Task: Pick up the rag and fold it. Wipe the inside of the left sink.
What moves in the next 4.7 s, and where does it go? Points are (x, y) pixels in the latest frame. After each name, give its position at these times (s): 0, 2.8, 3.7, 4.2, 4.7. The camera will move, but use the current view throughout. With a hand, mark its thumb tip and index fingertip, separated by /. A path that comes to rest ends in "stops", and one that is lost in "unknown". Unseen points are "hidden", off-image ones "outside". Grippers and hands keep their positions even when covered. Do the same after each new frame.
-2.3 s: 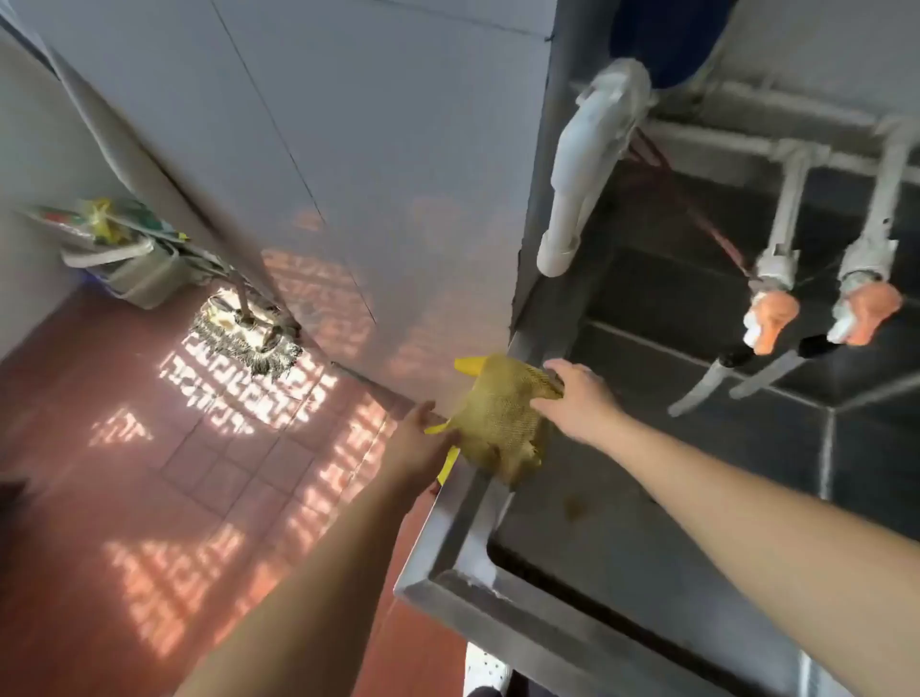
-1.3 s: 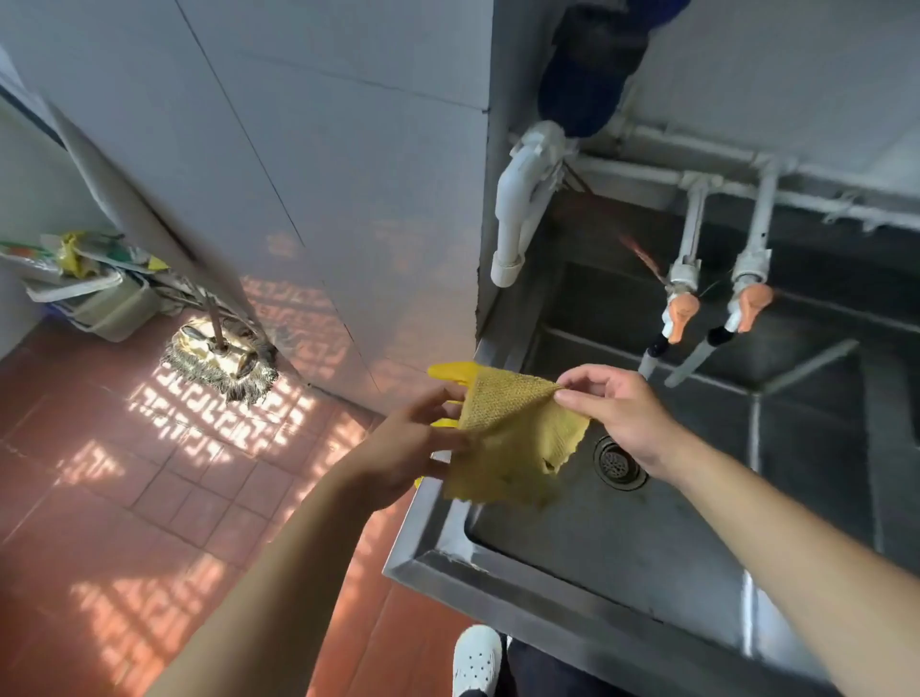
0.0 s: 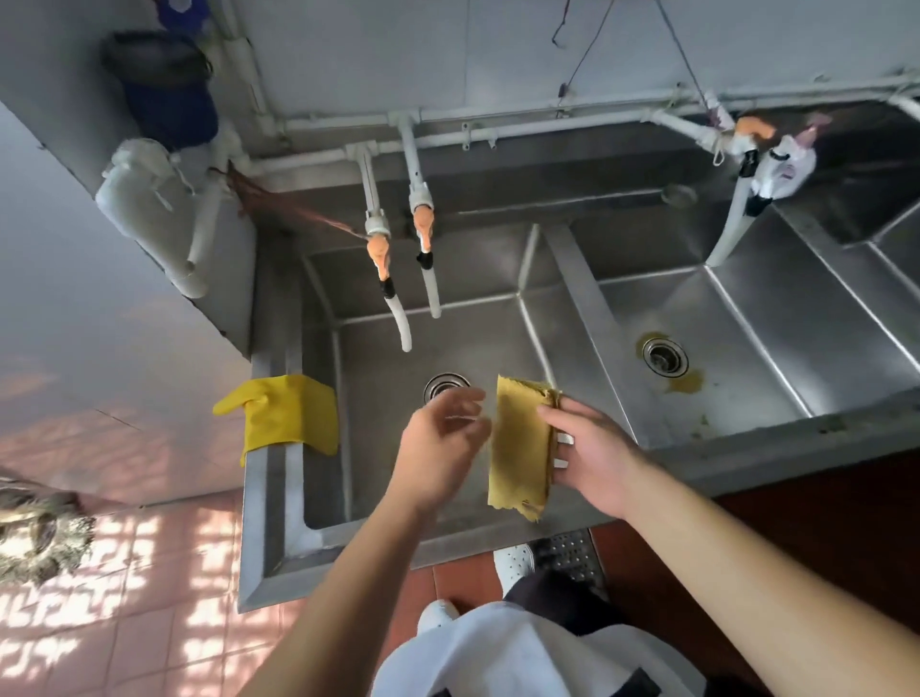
mustard yellow rag: (520, 446) (370, 341) (378, 474) (382, 507) (401, 518)
left hand: (490, 422)/(491, 394) (390, 360)/(374, 341) (410, 488)/(398, 474) (409, 515)/(395, 508) (421, 496)/(385, 517)
right hand: (533, 411)/(519, 402) (474, 426)/(492, 385) (487, 470)/(485, 445) (486, 476)/(489, 460) (498, 469)/(502, 460)

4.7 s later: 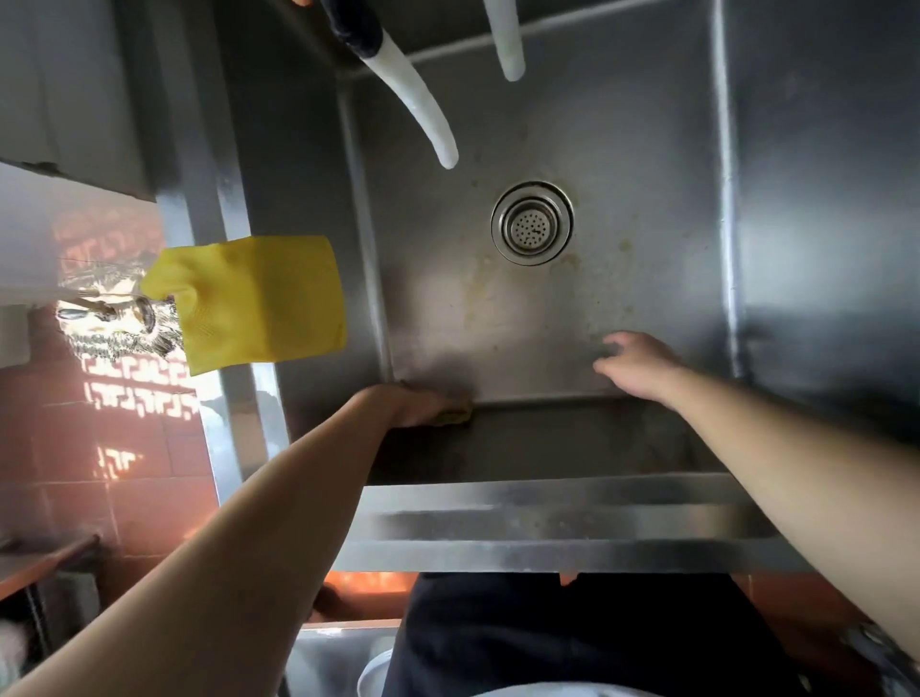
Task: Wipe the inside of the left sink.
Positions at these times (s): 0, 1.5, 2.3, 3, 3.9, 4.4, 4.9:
mustard yellow rag: (448, 414) (461, 72) (459, 235) (454, 319) (524, 340) (511, 343) (575, 358)
left hand: (474, 399)/(431, 399) (511, 96)/(486, 44) (513, 283)/(486, 220) (411, 355)/(417, 319) (425, 391)/(431, 366) (458, 318)/(443, 267) (476, 323)/(449, 272)
right hand: (594, 364)/(603, 338) (615, 270)/(642, 212) (628, 294)/(639, 231) (501, 349)/(482, 297) (552, 391)/(537, 397) (519, 361)/(504, 323) (569, 368)/(593, 355)

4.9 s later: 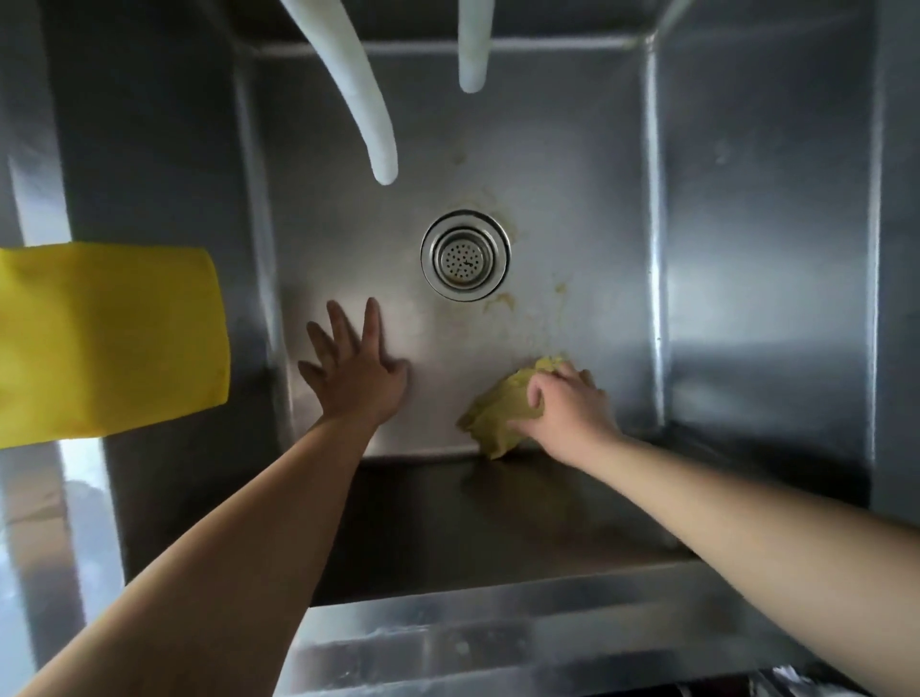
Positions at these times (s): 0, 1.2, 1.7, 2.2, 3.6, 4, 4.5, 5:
mustard yellow rag: (512, 408) (522, 280) (503, 118) (530, 88) (441, 309) (473, 400) (506, 451) (548, 446)
left hand: (399, 363)/(369, 301) (459, 339)/(371, 259) (455, 337)/(367, 262) (455, 336)/(367, 261) (441, 359)/(374, 260) (409, 378)/(382, 297) (474, 424)/(489, 397) (544, 451)/(543, 433)
right hand: (505, 419)/(531, 406) (514, 274)/(531, 272) (518, 132)/(498, 122) (486, 133)/(510, 77) (442, 391)/(411, 325) (502, 447)/(456, 415) (512, 457)/(521, 441) (827, 447)/(867, 362)

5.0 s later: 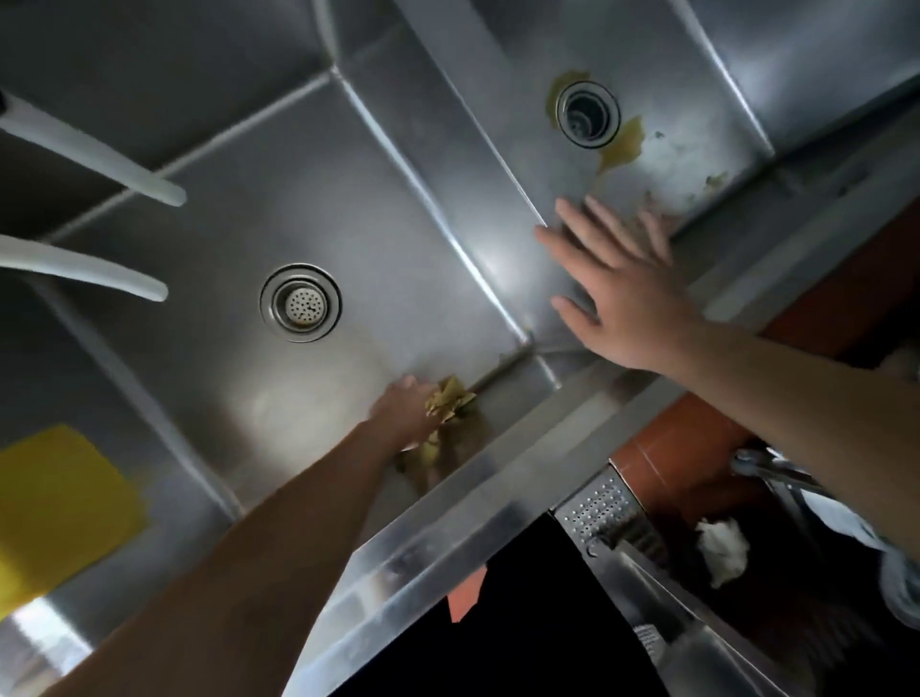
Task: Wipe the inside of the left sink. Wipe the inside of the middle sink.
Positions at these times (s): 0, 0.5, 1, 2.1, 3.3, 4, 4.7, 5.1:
mustard yellow rag: (446, 404) (467, 395) (512, 365) (390, 425) outside (775, 50) outside (433, 45)
left hand: (441, 410)/(440, 397) (458, 389)/(480, 374) (493, 371)/(518, 356) (369, 479)/(374, 399) outside (712, 101)/(679, 55) (563, 116)/(483, 63) (541, 121)/(487, 63)
right hand: (563, 295)/(546, 227) (576, 292)/(543, 231) (577, 289)/(551, 216) (589, 316)/(578, 246) outside (790, 28)/(759, 28) (493, 29)/(466, 5) (440, 81)/(415, 42)

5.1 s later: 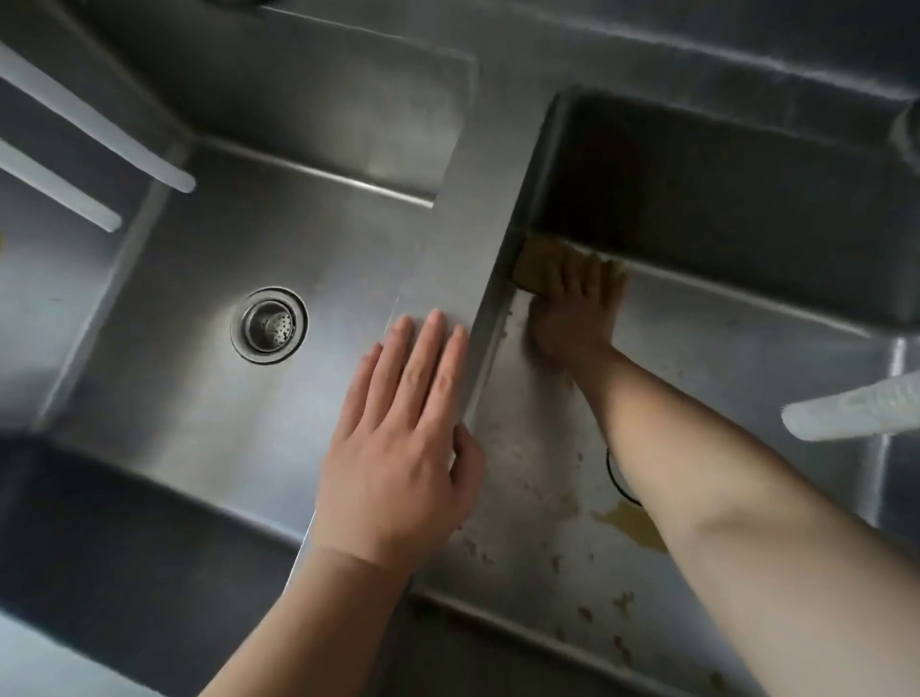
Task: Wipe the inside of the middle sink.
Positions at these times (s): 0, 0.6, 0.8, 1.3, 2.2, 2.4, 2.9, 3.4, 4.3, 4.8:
mustard yellow rag: (563, 270) (522, 443) (555, 380) (543, 321) (547, 598) (515, 611) (470, 576) (612, 637) (599, 647) (809, 645)
left hand: (456, 427)/(448, 331) (450, 429)/(449, 328) (448, 432)/(449, 327) (451, 435)/(450, 325) (481, 563)/(468, 452) outside outside outside outside outside
right hand: (540, 298)/(554, 255) (510, 493)/(491, 447) (547, 415)/(537, 366) (508, 354)/(507, 308) (550, 635)/(511, 613) (516, 644)/(514, 624) (489, 618)/(448, 596) (650, 661)/(620, 625) (612, 668)/(580, 645) (811, 658)/(811, 641)

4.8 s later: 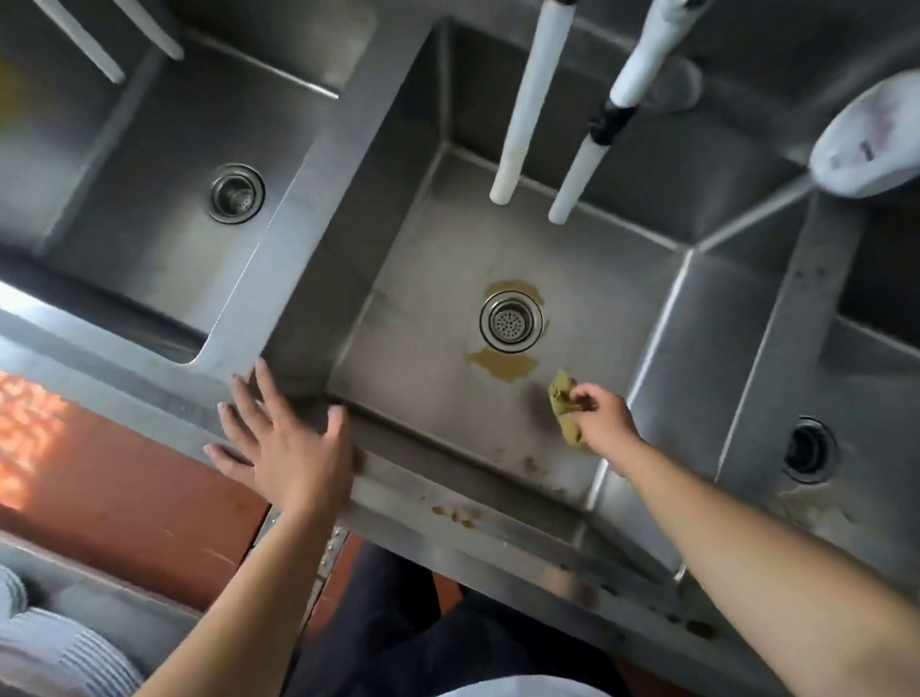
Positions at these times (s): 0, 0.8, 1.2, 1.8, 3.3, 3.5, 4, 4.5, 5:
mustard yellow rag: (566, 408) (630, 266) (673, 253) (538, 271) (489, 273) (508, 292) (583, 217) (485, 186) (629, 253)
left hand: (327, 407)/(252, 368) (457, 293)/(441, 270) (448, 305)/(440, 277) stops
right hand: (568, 419)/(565, 403) (601, 287)/(624, 261) (619, 245)/(655, 241) (523, 300)/(525, 266) (492, 299)/(481, 270) (526, 313)/(503, 293) (544, 232)/(583, 212) (470, 224)/(481, 185) (615, 276)/(625, 260)

